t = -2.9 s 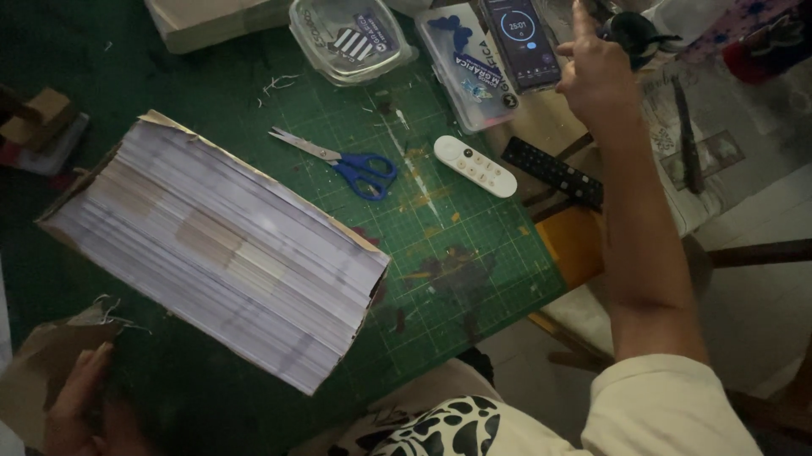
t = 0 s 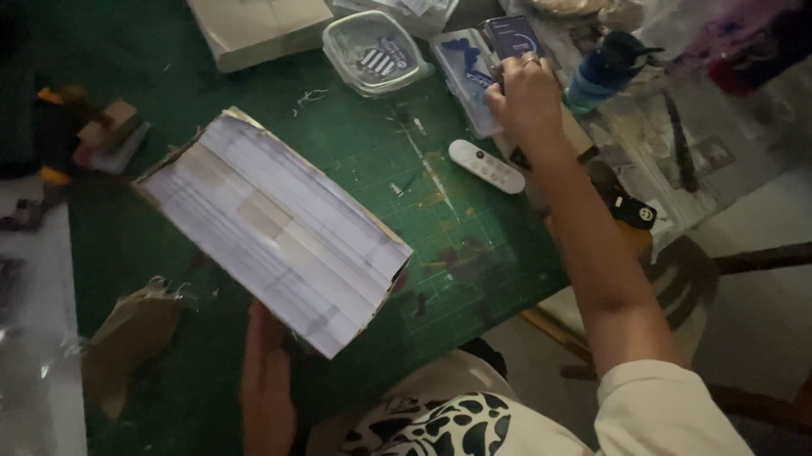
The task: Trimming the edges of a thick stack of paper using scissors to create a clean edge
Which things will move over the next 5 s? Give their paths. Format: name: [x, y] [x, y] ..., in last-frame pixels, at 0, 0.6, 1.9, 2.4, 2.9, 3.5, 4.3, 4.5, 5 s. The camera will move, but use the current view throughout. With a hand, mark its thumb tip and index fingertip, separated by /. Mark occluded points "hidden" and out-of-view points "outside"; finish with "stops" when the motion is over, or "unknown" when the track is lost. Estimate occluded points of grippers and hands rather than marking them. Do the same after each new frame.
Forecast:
smartphone: [514, 42] [514, 42] hidden [450, 230] [459, 241] stops
blue-handled scissors: [480, 76] [491, 100] [491, 100] [491, 100] [491, 100] hidden hidden hidden hidden
left hand: outside/[262, 389] [104, 432]/[119, 330] [271, 374]/[262, 318] [269, 364]/[264, 319] [278, 364]/[275, 320] [280, 354]/[274, 316] [298, 354]/[286, 317] stops
right hand: [494, 86]/[508, 71] [498, 201]/[493, 182] [515, 82]/[541, 55] [443, 259]/[476, 191] [457, 235]/[471, 175] [514, 226]/[509, 201] [508, 227]/[500, 206] [505, 228]/[494, 208] [498, 253]/[488, 227]

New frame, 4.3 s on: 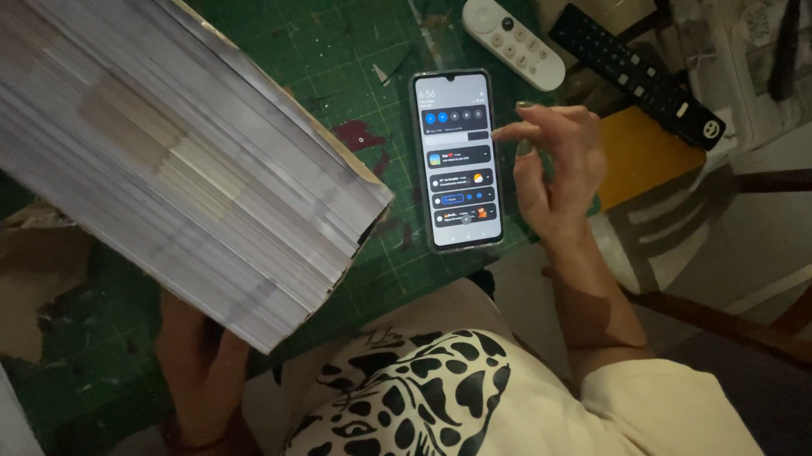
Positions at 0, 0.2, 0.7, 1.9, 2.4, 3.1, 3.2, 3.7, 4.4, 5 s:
left hand: [241, 307]/[220, 263] [242, 309]/[213, 260] [244, 307]/[217, 262] [242, 307]/[222, 259] [251, 299]/[223, 256] [248, 303]/[226, 265] [249, 303]/[221, 261] [243, 304]/[221, 262] [246, 303]/[245, 280] [246, 306]/[231, 276]
right hand: [529, 148]/[523, 116] [524, 150]/[514, 118] [509, 186]/[500, 147] [519, 198]/[507, 169] [520, 191]/[504, 168] [506, 189]/[493, 157] [504, 186]/[486, 156] [507, 188]/[505, 149] stops

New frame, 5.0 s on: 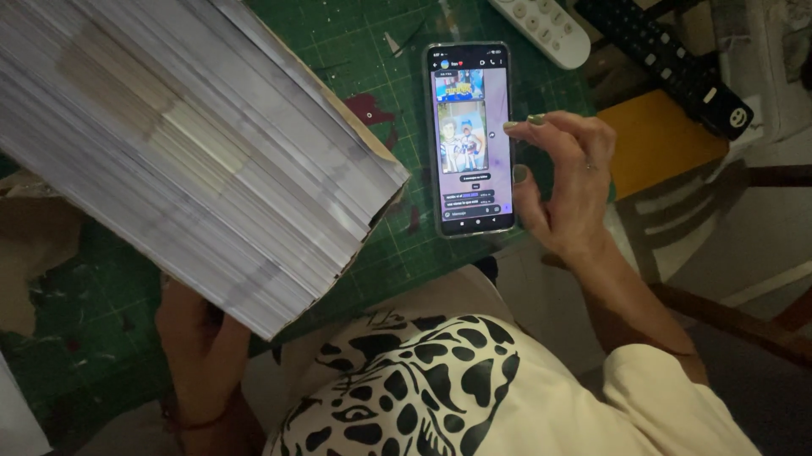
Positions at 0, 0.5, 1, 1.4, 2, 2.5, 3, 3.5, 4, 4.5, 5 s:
left hand: [247, 288]/[232, 256] [248, 288]/[234, 259] [248, 290]/[235, 266] [248, 289]/[239, 263] [249, 291]/[230, 259] [245, 292]/[228, 255] [246, 288]/[223, 252] [252, 286]/[252, 260] [252, 289]/[241, 252] [256, 288]/[236, 246] [257, 283]/[243, 243]
right hand: [520, 172]/[526, 129] [523, 171]/[527, 131] [521, 169]/[523, 130] [513, 182]/[507, 147] [473, 252]/[459, 214] [463, 245]/[480, 184] [475, 226]/[509, 164] [525, 179]/[524, 151] [532, 183]/[529, 155] [537, 183]/[517, 155] [532, 182]/[506, 156]

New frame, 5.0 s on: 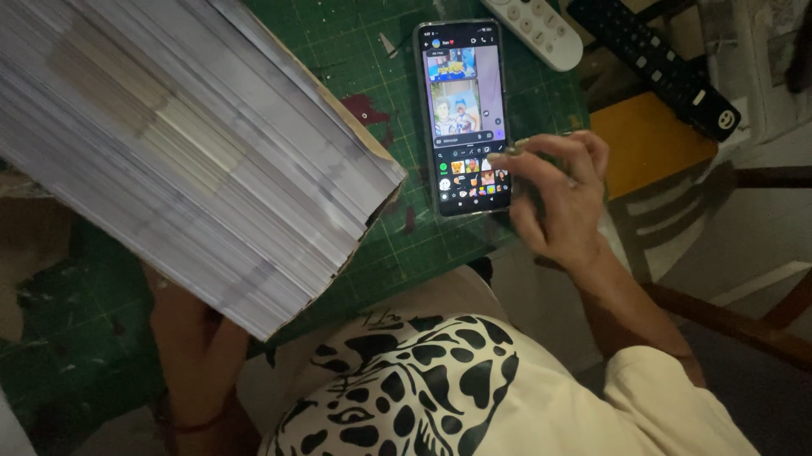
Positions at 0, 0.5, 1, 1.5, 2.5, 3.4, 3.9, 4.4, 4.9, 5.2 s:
thick paper stack in brown wrapping: [165, 118] [165, 118] [165, 118] [165, 118] [165, 118] [165, 118] [165, 118] [165, 118] [146, 128] outside
smartphone: [464, 118] [464, 118] [464, 118] [464, 118] [464, 118] [464, 118] [466, 58] [462, 3] [317, 249] [317, 249]
white remote control: [533, 25] [533, 25] [533, 25] [533, 25] [533, 25] [608, 77] [614, 93] stops
left hand: [252, 286]/[238, 246] [256, 285]/[237, 246] [254, 290]/[243, 251] [251, 285]/[226, 237] [251, 285]/[208, 231] [243, 277]/[230, 238] [241, 284]/[228, 240] [238, 273]/[238, 240] [226, 365]/[94, 238] outside
right hand: [527, 184]/[501, 159] [519, 195]/[495, 170] [526, 199]/[522, 177] [527, 198]/[525, 173] [555, 95]/[603, 13] [547, 149]/[588, 71] [461, 160]/[481, 85] [464, 143]/[488, 71] [390, 277]/[347, 180] [205, 144]/outside

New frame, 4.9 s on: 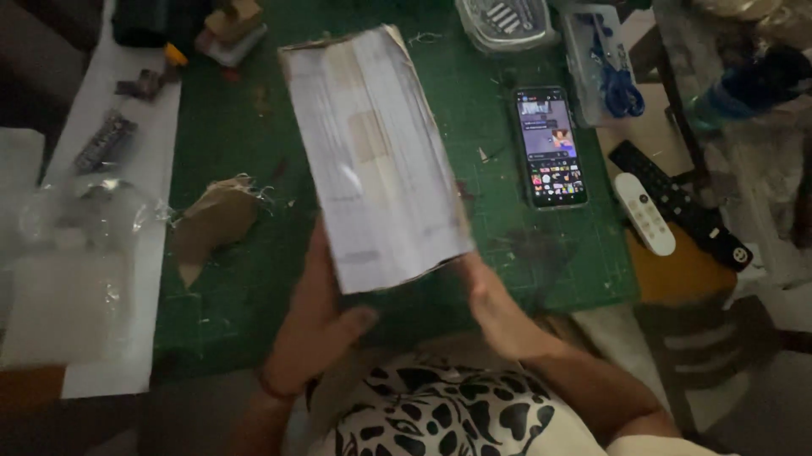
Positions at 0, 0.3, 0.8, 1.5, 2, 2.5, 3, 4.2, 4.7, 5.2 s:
left hand: [375, 302]/[325, 208] [280, 240]/[282, 129] [298, 94]/[283, 31] stops
right hand: [485, 278]/[453, 223] [441, 159]/[451, 84] [390, 17]/[410, 32] [404, 21]/[421, 51] [410, 36]/[423, 24] [407, 34]/[415, 14] [412, 30]/[410, 42] [418, 33]/[423, 33] unknown

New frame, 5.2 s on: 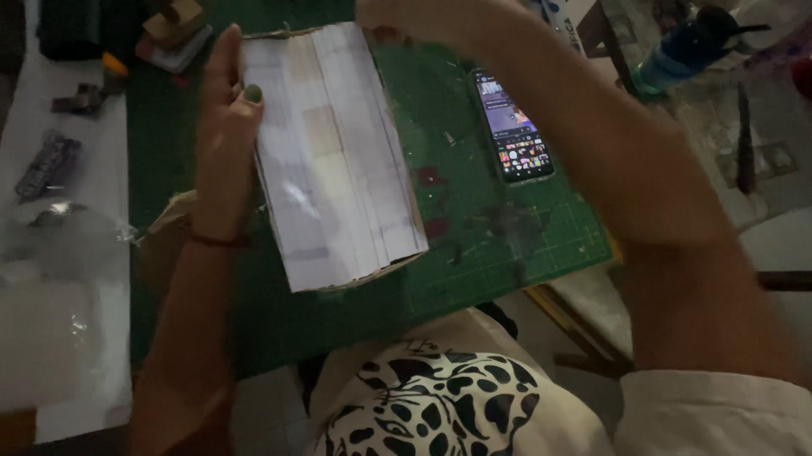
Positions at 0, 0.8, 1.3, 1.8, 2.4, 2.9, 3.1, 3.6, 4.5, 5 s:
right hand: [363, 17]/[373, 39] [369, 28]/[365, 45] [370, 39]/[367, 38] [368, 30]/[363, 32] [364, 34]/[357, 39] [378, 55]/[372, 61] [381, 56]/[382, 79] [383, 83]/[378, 107] [423, 193]/[417, 203] [426, 186]/[409, 147]

